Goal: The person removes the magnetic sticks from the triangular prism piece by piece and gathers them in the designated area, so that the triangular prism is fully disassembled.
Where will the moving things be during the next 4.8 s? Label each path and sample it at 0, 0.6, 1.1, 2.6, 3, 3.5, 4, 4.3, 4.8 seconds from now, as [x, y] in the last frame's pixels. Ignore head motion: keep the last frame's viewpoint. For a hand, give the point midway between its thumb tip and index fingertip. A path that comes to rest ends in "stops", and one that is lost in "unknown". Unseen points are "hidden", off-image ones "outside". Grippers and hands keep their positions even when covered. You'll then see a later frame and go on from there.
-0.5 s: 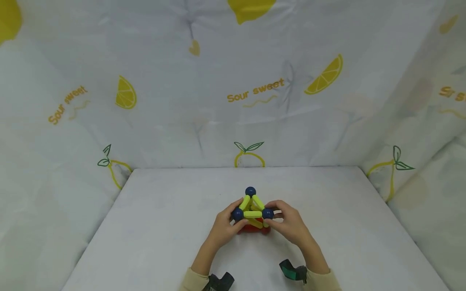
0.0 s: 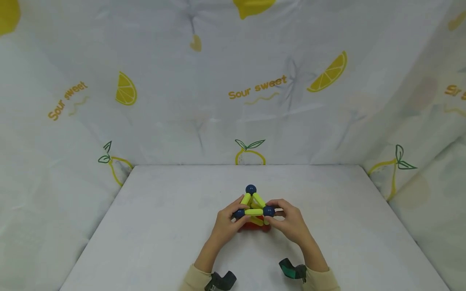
dark blue magnetic ball: [269, 212] [277, 208] [272, 210] [285, 190] stops
right hand: [271, 212] [278, 210] [276, 210] [290, 189] [290, 189] [294, 191] [284, 201] [274, 210] [267, 213]

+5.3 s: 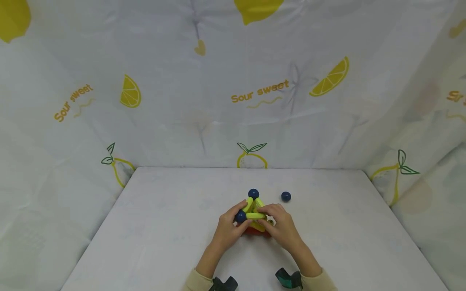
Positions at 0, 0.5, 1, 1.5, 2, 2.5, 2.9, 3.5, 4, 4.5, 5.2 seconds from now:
short lime-green magnetic stick: [256, 216] [255, 215] [283, 203] [302, 205] [300, 206] stops
right hand: [263, 217] [264, 216] [292, 204] [312, 205] [311, 204] [311, 204] [315, 203] [300, 201] [274, 209] [266, 207] [270, 204]

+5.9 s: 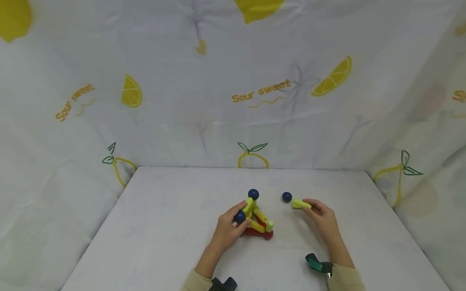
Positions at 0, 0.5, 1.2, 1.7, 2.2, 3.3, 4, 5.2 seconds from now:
short lime-green magnetic stick: [269, 226] [269, 226] [269, 226] [269, 226] [269, 226] [269, 226] [272, 223] [303, 217]
right hand: [309, 204] [311, 210] [313, 211] [317, 206] [297, 207] [273, 225] [278, 224] [312, 216]

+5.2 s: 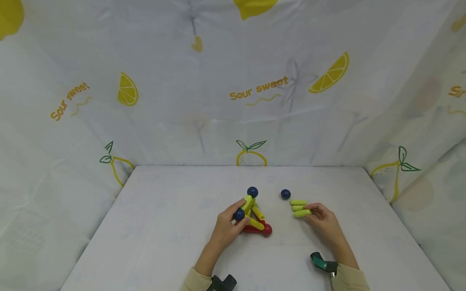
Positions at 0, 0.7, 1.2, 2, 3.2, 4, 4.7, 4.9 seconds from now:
magnetic stick-and-ball prism: [250, 219] [251, 219] [251, 219] [251, 220] [250, 219] [246, 219] [242, 221] [240, 219]
long yellow magnetic stick: [258, 213] [258, 212] [258, 213] [259, 213] [262, 213] [292, 202] [331, 204] [328, 203]
dark blue magnetic ball: [253, 192] [252, 192] [253, 192] [252, 192] [252, 192] [251, 193] [255, 201] [254, 202]
short lime-green magnetic stick: [253, 200] [253, 201] [253, 201] [254, 201] [253, 201] [251, 202] [255, 212] [254, 212]
left hand: [254, 211] [253, 211] [253, 211] [253, 211] [253, 211] [246, 210] [239, 206] [236, 203]
right hand: [311, 213] [314, 215] [316, 212] [280, 212] [270, 217] [304, 203] [345, 203] [344, 201]

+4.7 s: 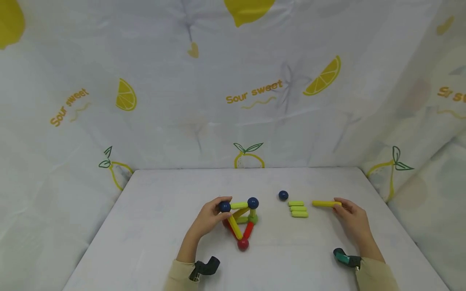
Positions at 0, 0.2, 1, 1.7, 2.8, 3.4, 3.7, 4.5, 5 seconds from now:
dark blue magnetic ball: [253, 203] [252, 204] [252, 203] [251, 204] [256, 206] [257, 206] [258, 207] [265, 201] [265, 196]
right hand: [342, 203] [341, 201] [340, 200] [323, 191] [258, 206] [260, 205] [261, 206] [269, 201] [269, 196]

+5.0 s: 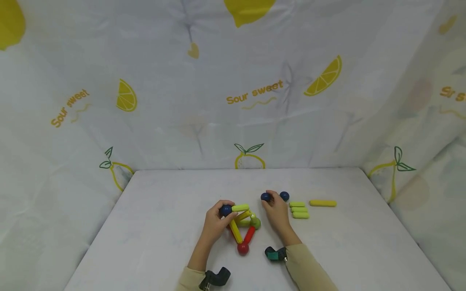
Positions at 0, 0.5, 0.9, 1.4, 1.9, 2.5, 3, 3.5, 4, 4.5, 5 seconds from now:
short lime-green magnetic stick: [253, 218] [254, 218] [253, 218] [253, 218] [253, 219] [255, 217] [262, 215] [270, 207] [308, 215] [300, 220] [301, 220]
right hand: [270, 197] [271, 194] [272, 194] [272, 203] [261, 215] [260, 218] [268, 215] [280, 207] [316, 214] [311, 219] [314, 220]

